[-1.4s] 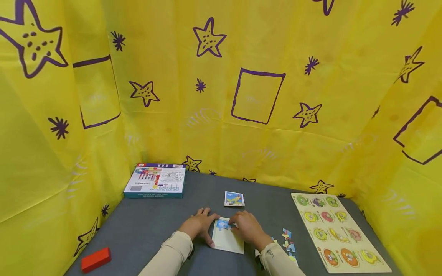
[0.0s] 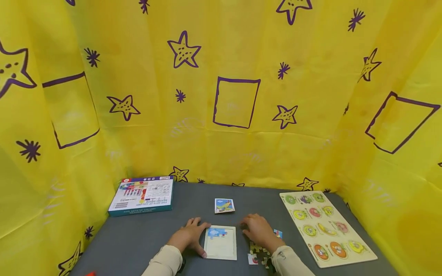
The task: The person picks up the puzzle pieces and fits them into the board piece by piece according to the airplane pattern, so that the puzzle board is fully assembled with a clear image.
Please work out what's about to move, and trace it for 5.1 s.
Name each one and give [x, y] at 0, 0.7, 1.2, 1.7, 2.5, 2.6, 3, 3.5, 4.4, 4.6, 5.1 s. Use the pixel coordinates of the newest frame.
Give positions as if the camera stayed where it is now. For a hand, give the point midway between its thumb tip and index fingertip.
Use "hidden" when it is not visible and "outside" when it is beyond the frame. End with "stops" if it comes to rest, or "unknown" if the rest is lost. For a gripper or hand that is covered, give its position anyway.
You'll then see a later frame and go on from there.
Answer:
blue and red airplane tail puzzle piece: [278, 234] [276, 236] [278, 235] [277, 235] [240, 233] [235, 233] [230, 233] stops
right hand: [240, 232] [273, 238] [274, 240] [273, 240] [236, 237] [231, 238] [225, 240] stops

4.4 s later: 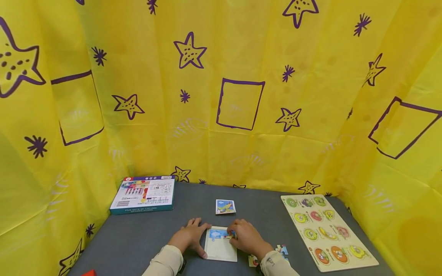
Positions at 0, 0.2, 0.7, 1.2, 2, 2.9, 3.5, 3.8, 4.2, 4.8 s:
blue and yellow edge puzzle piece: hidden hidden hidden [255, 248] [228, 241] [214, 240] stops
yellow airplane body puzzle piece: [266, 247] [266, 247] [266, 247] [266, 247] [266, 247] [266, 247] [266, 247] [266, 248] [266, 248] [256, 243]
right hand: [226, 240] [226, 241] [227, 239] [252, 251] [226, 242] [211, 243] [217, 240] [249, 242] [263, 249] [253, 244]

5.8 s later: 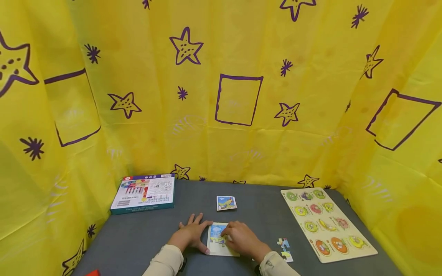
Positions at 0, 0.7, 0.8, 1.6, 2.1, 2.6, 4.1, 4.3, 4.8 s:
blue edge puzzle piece with yellow patch: [283, 242] [283, 242] [283, 242] [283, 243] [283, 243] [268, 239] [232, 238] stops
right hand: [221, 242] [221, 241] [221, 241] [263, 240] [279, 245] [265, 241] [228, 243] [228, 243] [234, 244]

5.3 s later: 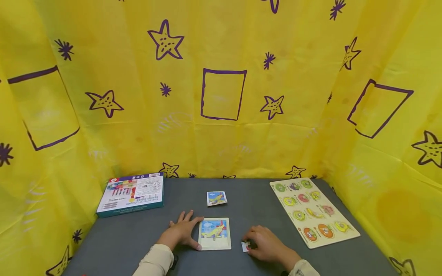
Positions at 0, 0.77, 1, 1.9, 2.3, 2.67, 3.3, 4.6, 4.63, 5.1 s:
white and red corner puzzle piece: [246, 246] [239, 243] [228, 241] [207, 242] stops
yellow, red and white edge puzzle piece: [262, 249] [262, 249] [262, 249] [262, 249] [262, 249] [262, 249] [260, 248] [228, 240] [227, 240] [214, 241]
right hand: [242, 249] [236, 246] [224, 244] [202, 245] [202, 246] [204, 244] [252, 245] [224, 244] [222, 244] [210, 245]

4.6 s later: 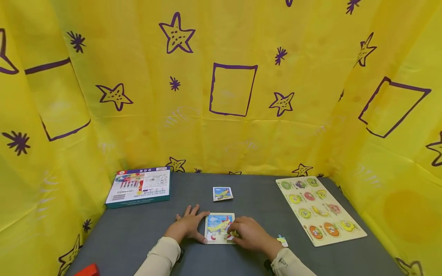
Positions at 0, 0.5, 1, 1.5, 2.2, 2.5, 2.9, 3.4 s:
yellow, red and white edge puzzle piece: [233, 235] [221, 237] stops
yellow and white corner puzzle piece: [282, 242] [282, 242] [282, 242] [282, 242] [281, 240] [281, 241] [277, 240] [251, 235]
right hand: [228, 240] [217, 240] [216, 240] [217, 239] [275, 241] [279, 244] [275, 243] [250, 237]

